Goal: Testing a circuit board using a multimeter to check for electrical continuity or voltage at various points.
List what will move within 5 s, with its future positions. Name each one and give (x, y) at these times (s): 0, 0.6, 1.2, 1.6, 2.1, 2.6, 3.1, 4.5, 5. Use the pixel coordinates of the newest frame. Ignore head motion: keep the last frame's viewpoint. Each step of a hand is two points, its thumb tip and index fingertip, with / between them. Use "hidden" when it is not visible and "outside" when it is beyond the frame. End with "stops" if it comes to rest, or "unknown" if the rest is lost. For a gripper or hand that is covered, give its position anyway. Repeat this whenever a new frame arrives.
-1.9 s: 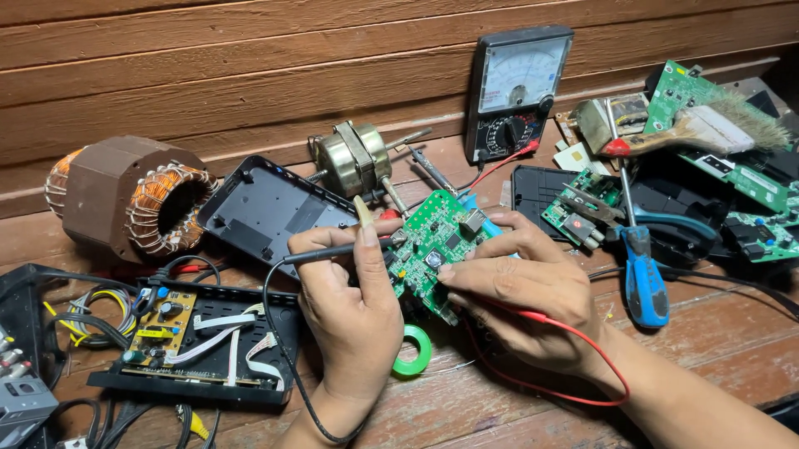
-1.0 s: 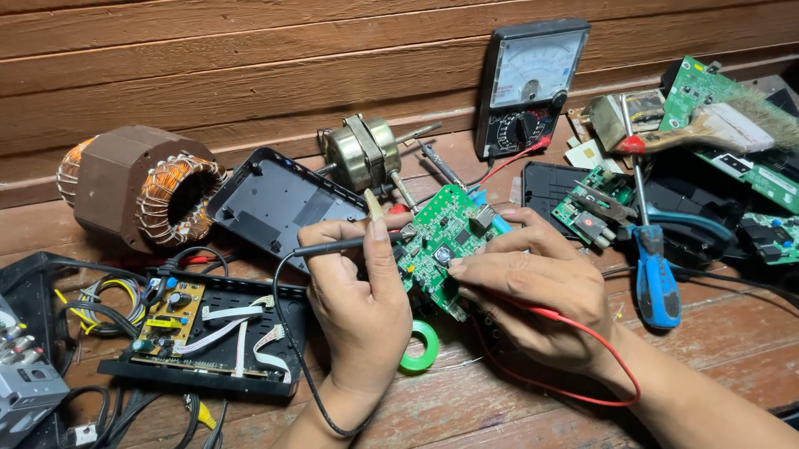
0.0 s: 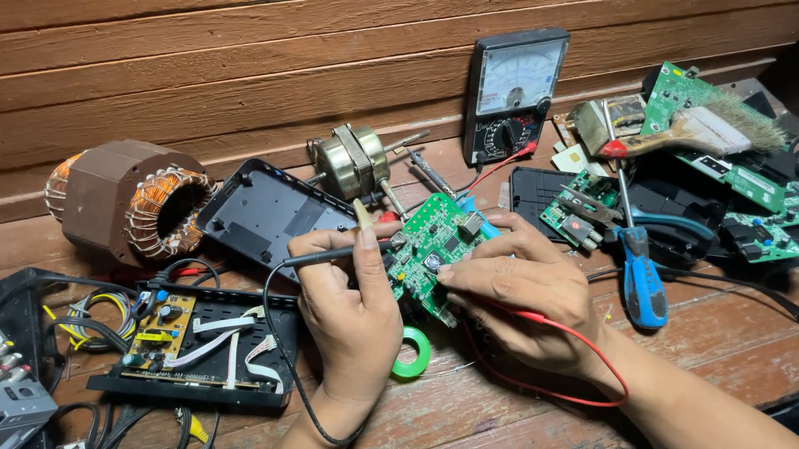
green circuit board: (436, 253) (435, 253) (435, 253) (435, 254) (440, 263) (440, 270) stops
black multimeter probe: (330, 256) (329, 256) (329, 255) (329, 255) (340, 251) (348, 250) (348, 258) (349, 248) (349, 249)
red multimeter probe: (514, 312) (514, 312) (514, 311) (515, 312) (530, 288) (519, 293) (523, 298) (517, 294) (516, 296)
left hand: (364, 238)/(354, 248) (365, 238)/(353, 249) (365, 237)/(353, 249) (365, 238)/(356, 249) (375, 235)/(365, 248) (382, 236)/(372, 247) (384, 242)/(371, 249) (384, 236)/(372, 250) (384, 234)/(372, 249)
right hand: (453, 300)/(446, 279) (452, 299)/(446, 281) (452, 299)/(443, 281) (452, 299)/(443, 281) (480, 270)/(469, 258) (467, 276)/(456, 261) stops

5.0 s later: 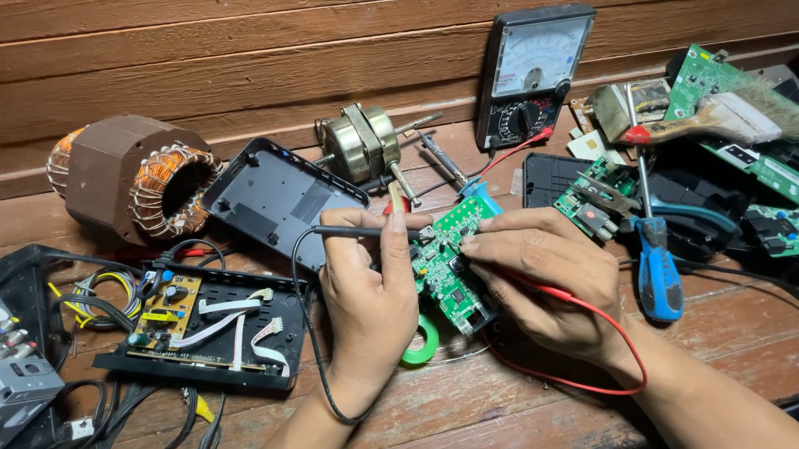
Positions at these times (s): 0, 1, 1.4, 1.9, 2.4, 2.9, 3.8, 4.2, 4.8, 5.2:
red multimeter probe: (531, 284) (530, 282) (584, 273) (550, 275) (575, 265) (566, 270) (539, 286) (533, 285) (537, 289) (531, 284)
left hand: (395, 217)/(382, 233) (388, 217)/(374, 230) (390, 201)/(368, 221) (385, 204)/(365, 223) (393, 219)/(378, 231) (394, 216)/(378, 228) (402, 225)/(390, 233) (402, 225)/(390, 232) (402, 224)/(388, 235) (401, 227)/(387, 238)
right hand: (479, 268)/(468, 251) (491, 272)/(479, 252) (573, 277)/(514, 230) (510, 257)/(500, 235) (538, 249)/(534, 222) (521, 253)/(517, 234) (492, 269)/(484, 256) stops

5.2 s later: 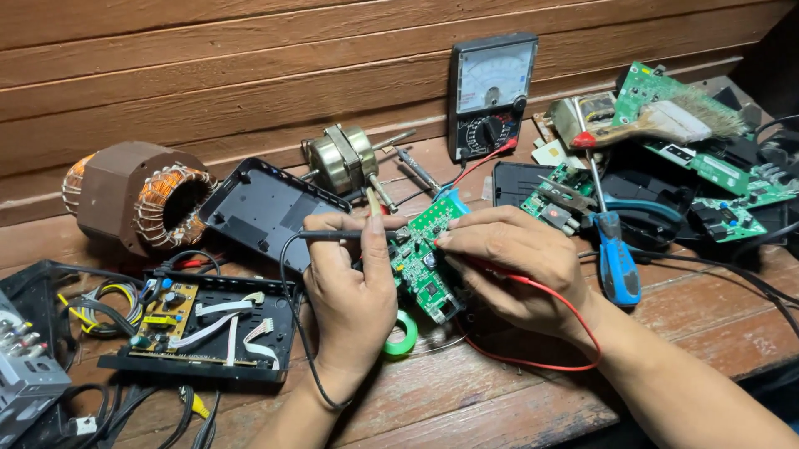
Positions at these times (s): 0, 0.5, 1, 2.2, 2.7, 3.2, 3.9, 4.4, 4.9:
green circuit board: (428, 254) (415, 246) (411, 243) (416, 244) stops
black multimeter probe: (342, 234) (320, 231) (316, 235) stops
red multimeter probe: (487, 267) (504, 256) (499, 258) stops
left hand: (372, 222)/(361, 233) (350, 213)/(340, 228) stops
right hand: (451, 261)/(442, 243) (465, 243)/(457, 230) (459, 247)/(453, 235) (460, 250)/(451, 237) (461, 249)/(453, 236) stops

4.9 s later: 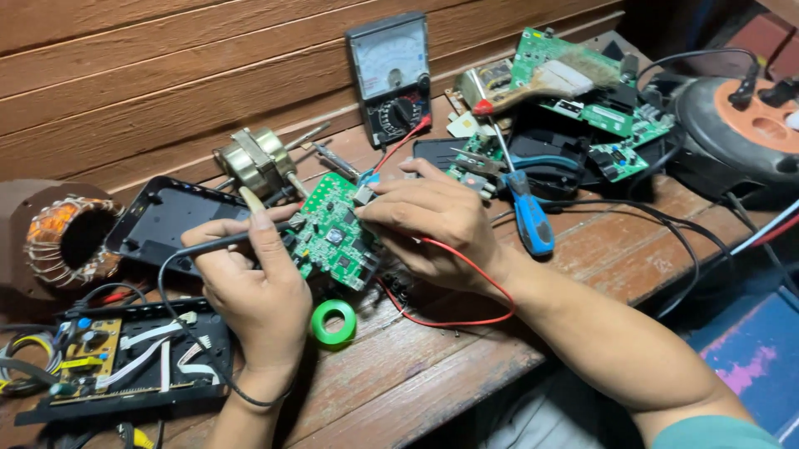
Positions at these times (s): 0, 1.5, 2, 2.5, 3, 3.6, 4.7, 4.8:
black multimeter probe: (225, 243) (227, 242) (230, 239) (245, 241) stops
left hand: (256, 216)/(245, 230) (258, 217)/(247, 231) (257, 217)/(250, 231) (270, 221)/(263, 228) (274, 222)/(268, 228) stops

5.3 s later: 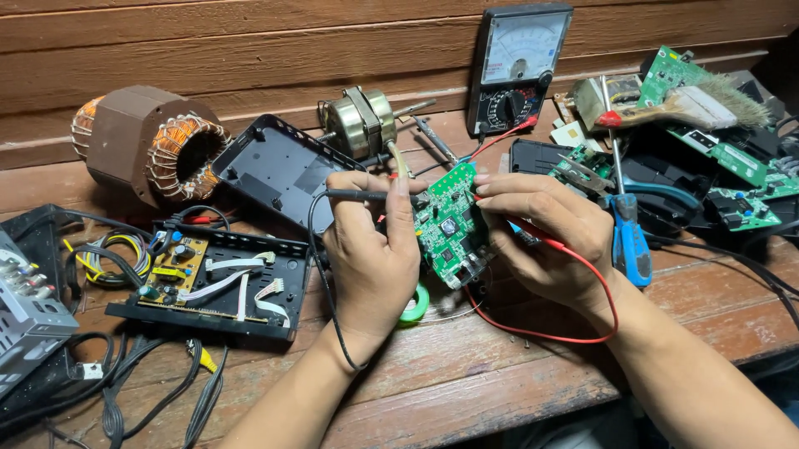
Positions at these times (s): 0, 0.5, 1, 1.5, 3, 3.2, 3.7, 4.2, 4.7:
red multimeter probe: (526, 228) (526, 229) (529, 229) (530, 229) (529, 229) (528, 229) (532, 232) (520, 245) (519, 245)
right hand: (488, 218)/(482, 210) (489, 220)/(482, 208) (485, 214)/(481, 211) (483, 210)/(480, 210) (481, 209)/(479, 210) (483, 210)/(479, 211) (480, 215)/(480, 210) (469, 226)/(465, 226) (468, 227)/(464, 228)

